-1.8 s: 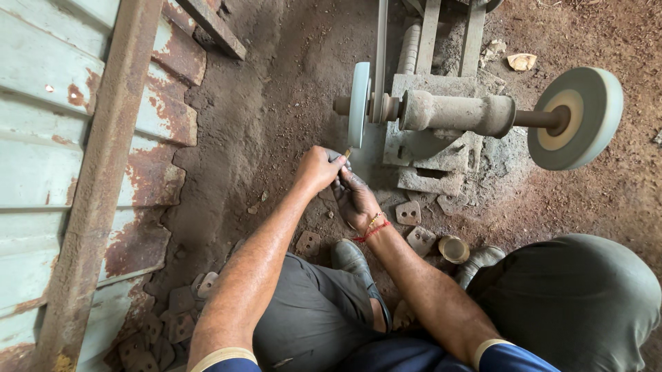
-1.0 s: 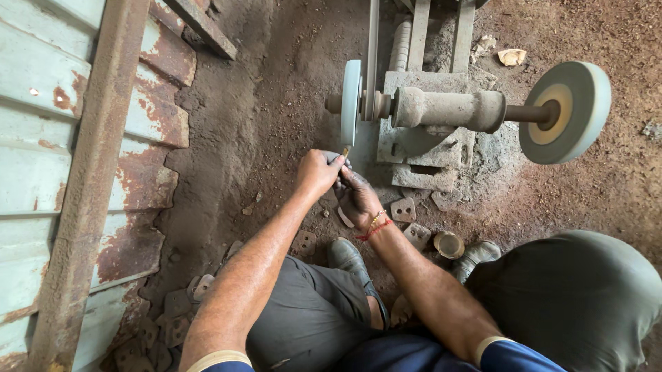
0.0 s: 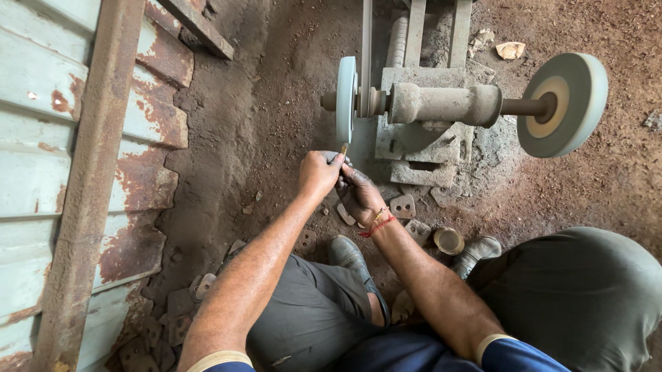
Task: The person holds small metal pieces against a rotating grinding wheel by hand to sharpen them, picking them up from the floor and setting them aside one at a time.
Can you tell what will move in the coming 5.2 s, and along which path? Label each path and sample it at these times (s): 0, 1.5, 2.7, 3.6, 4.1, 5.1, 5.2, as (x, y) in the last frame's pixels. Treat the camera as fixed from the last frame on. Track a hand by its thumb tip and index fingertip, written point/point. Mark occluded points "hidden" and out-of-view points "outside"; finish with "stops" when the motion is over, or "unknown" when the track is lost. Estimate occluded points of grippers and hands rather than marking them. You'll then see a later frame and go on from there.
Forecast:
left hand: (342, 155)/(344, 162) (344, 156)/(345, 162) (343, 160)/(353, 163) (350, 155)/(354, 160) (345, 156)/(344, 161) (424, 368)/(423, 339) outside/(427, 345)
right hand: (347, 166)/(342, 166) (347, 167)/(344, 166) (346, 172)/(347, 166) (352, 167)/(348, 164) (345, 169)/(340, 165) (451, 249)/(458, 244) (441, 248)/(446, 248)

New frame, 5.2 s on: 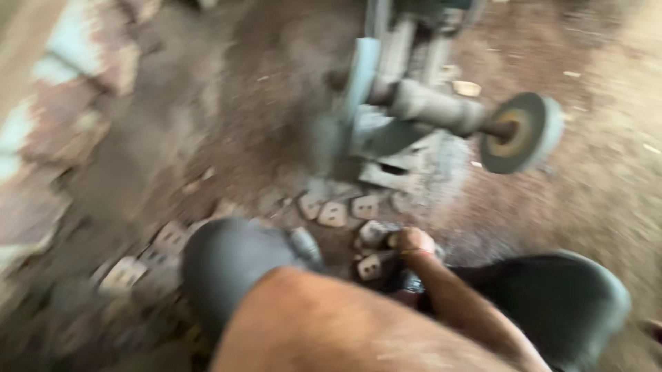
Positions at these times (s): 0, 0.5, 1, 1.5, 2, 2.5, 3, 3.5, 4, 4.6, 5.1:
small brass-coloured metal tool bit: hidden hidden (389, 186) (338, 135) (328, 135) (329, 133) stops
left hand: (451, 307)/(445, 283) (463, 302)/(446, 275) (382, 192)/(363, 195) (339, 138)/(337, 149) (327, 136)/(326, 142) (330, 133)/(324, 138) (331, 134)/(326, 137) (332, 134)/(325, 137) (333, 134)/(327, 138) stops
right hand: (398, 238)/(401, 239) (393, 236)/(396, 237) (393, 192)/(398, 192) (339, 153)/(332, 149) (328, 149)/(324, 145) (326, 150)/(322, 147) (327, 149)/(323, 147) (327, 149)/(322, 147) (328, 149)/(323, 147) stops

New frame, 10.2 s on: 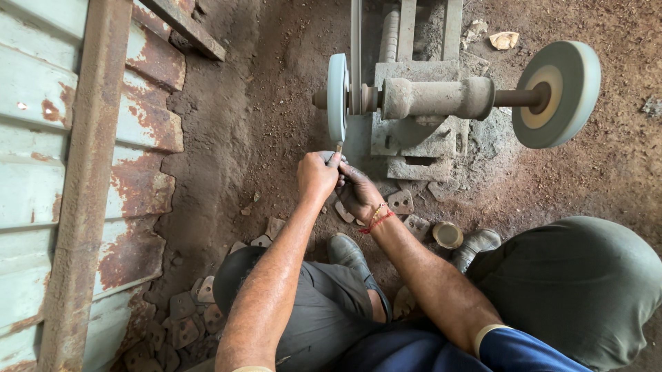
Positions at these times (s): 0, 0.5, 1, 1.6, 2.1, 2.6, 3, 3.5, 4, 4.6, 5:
small brass-coloured metal tool bit: (338, 149) (338, 148) (341, 148) (345, 156) (346, 150) (355, 172) hidden hidden hidden hidden hidden
small round tin cup: (447, 235) (447, 235) (447, 235) (447, 235) (447, 235) (447, 235) (447, 235) (440, 221) (408, 221) (392, 231) (380, 239)
left hand: (340, 153)/(340, 159) (338, 153)/(339, 160) (340, 153)/(341, 155) (338, 159)/(342, 151) (343, 155)/(343, 155) (353, 182)/(339, 181) (362, 214)/(345, 209) (358, 206)/(341, 201) (357, 199)/(345, 194) (347, 195)/(344, 194) (357, 206)/(345, 203)
right hand: (343, 163)/(339, 163) (343, 162)/(339, 163) (343, 165)/(340, 161) (341, 168)/(345, 161) (346, 165)/(341, 162) (363, 176)/(362, 177) (447, 214)/(453, 209) (450, 215)/(453, 214) (422, 217)/(426, 215) (384, 227)/(386, 228) (377, 213)/(378, 209)

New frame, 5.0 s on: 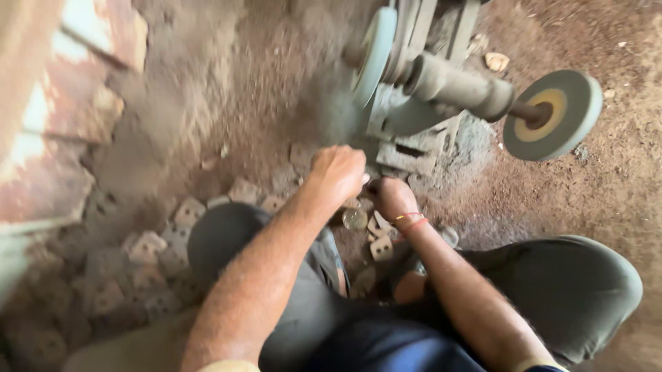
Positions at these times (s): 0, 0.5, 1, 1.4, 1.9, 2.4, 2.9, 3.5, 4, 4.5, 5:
small brass-coloured metal tool bit: hidden (363, 121) (360, 121) (354, 124) (357, 117) (355, 125) (357, 119) (355, 118) (354, 118) (410, 154) (583, 188)
left hand: (364, 178)/(351, 173) (364, 128)/(361, 137) (358, 124)/(357, 128) (353, 124)/(359, 128) (356, 118)/(354, 120) (353, 120)/(358, 119) (361, 120)/(354, 115) (356, 122)/(351, 118) (357, 123)/(350, 120) (419, 159)/(407, 158) (592, 191)/(585, 197)
right hand: (368, 194)/(369, 190) (368, 140)/(360, 138) (362, 136)/(355, 131) (357, 137)/(357, 130) (354, 132)/(348, 127) (350, 136)/(350, 129) (350, 137)/(344, 130) (346, 134)/(340, 131) (345, 135)/(340, 136) (395, 166)/(388, 168) (587, 203)/(568, 199)

